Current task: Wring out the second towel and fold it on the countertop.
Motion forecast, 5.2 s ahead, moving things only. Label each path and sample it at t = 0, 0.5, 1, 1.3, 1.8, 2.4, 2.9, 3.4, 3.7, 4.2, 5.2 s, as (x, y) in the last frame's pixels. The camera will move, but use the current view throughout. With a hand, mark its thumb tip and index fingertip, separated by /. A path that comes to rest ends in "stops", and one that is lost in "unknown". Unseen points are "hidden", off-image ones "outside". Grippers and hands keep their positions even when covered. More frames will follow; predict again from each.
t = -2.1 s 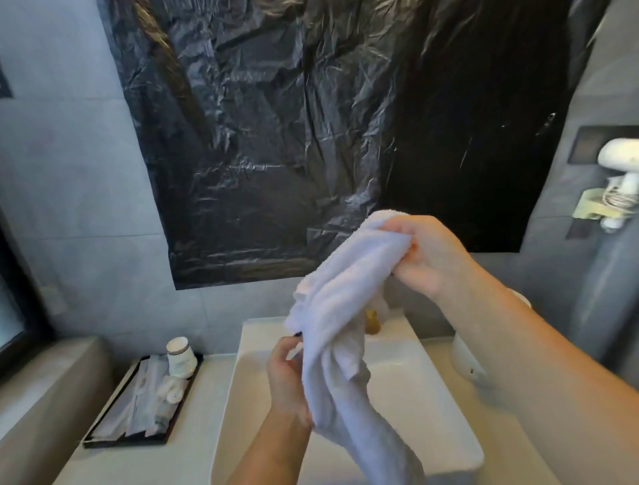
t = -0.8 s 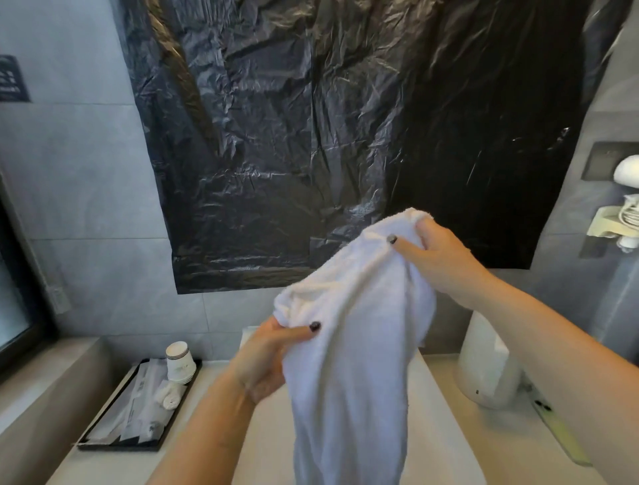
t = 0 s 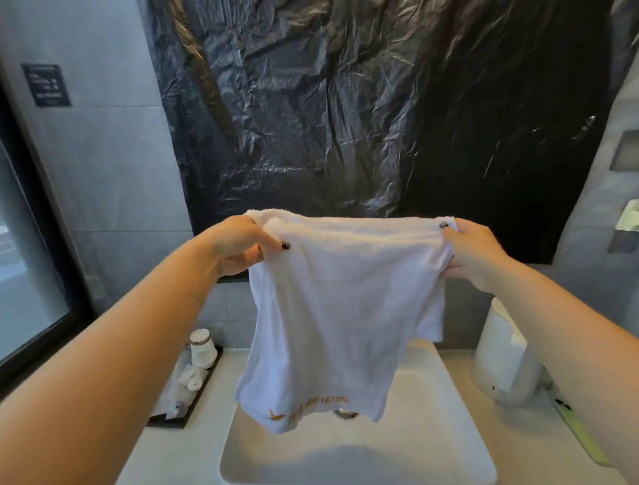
white towel with gold logo: (339, 315) (334, 329) (307, 298) (287, 313) (301, 305) (326, 304) (336, 333) (333, 239) (332, 291) (300, 330) (289, 332)
left hand: (286, 252)/(289, 231) (268, 242)/(244, 256) (235, 204)/(237, 208) (215, 206)/(211, 209) (206, 222)/(205, 220) (209, 241)/(212, 242) (228, 267)/(225, 265) (164, 146)/(170, 155) (327, 192)/(333, 189) (306, 223)/(312, 219) (227, 252)/(235, 253)
right hand: (434, 233)/(426, 225) (425, 241)/(417, 245) (376, 270)/(384, 222) (395, 249)/(395, 244) (392, 239)/(393, 235) (422, 212)/(421, 210) (432, 233)/(428, 240) (505, 114)/(501, 114) (327, 187)/(316, 186) (332, 209)/(333, 192) (304, 260)/(335, 265)

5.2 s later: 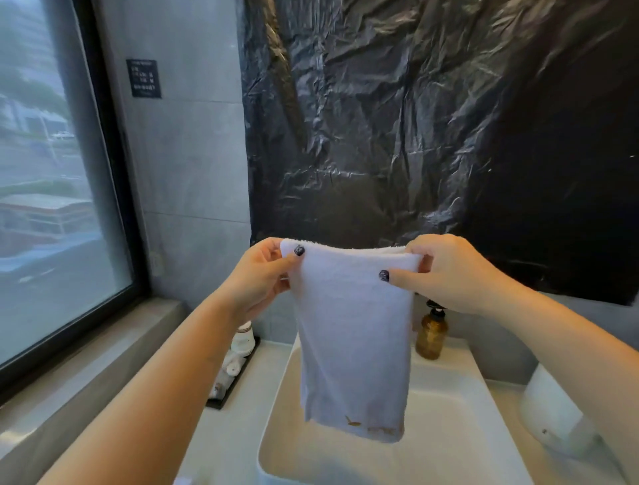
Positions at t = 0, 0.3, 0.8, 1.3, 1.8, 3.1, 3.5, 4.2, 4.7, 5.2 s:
white towel with gold logo: (354, 338) (281, 375) (174, 365) outside (90, 369) outside outside (139, 390) (59, 450) outside
left hand: (300, 250)/(304, 252) (244, 260)/(251, 259) (121, 296)/(119, 285) (21, 414)/(47, 399) (38, 330)/(57, 332) outside (111, 474)/outside (110, 338)/(126, 344) (2, 419)/(37, 419) (91, 445)/(83, 478)
right hand: (380, 269)/(408, 277) (318, 289)/(338, 296) (200, 319)/(202, 304) (135, 417)/(122, 412) (130, 360)/(128, 353) outside outside/(133, 484) (180, 338)/(164, 341) (106, 454)/(96, 455) (157, 479)/(158, 480)

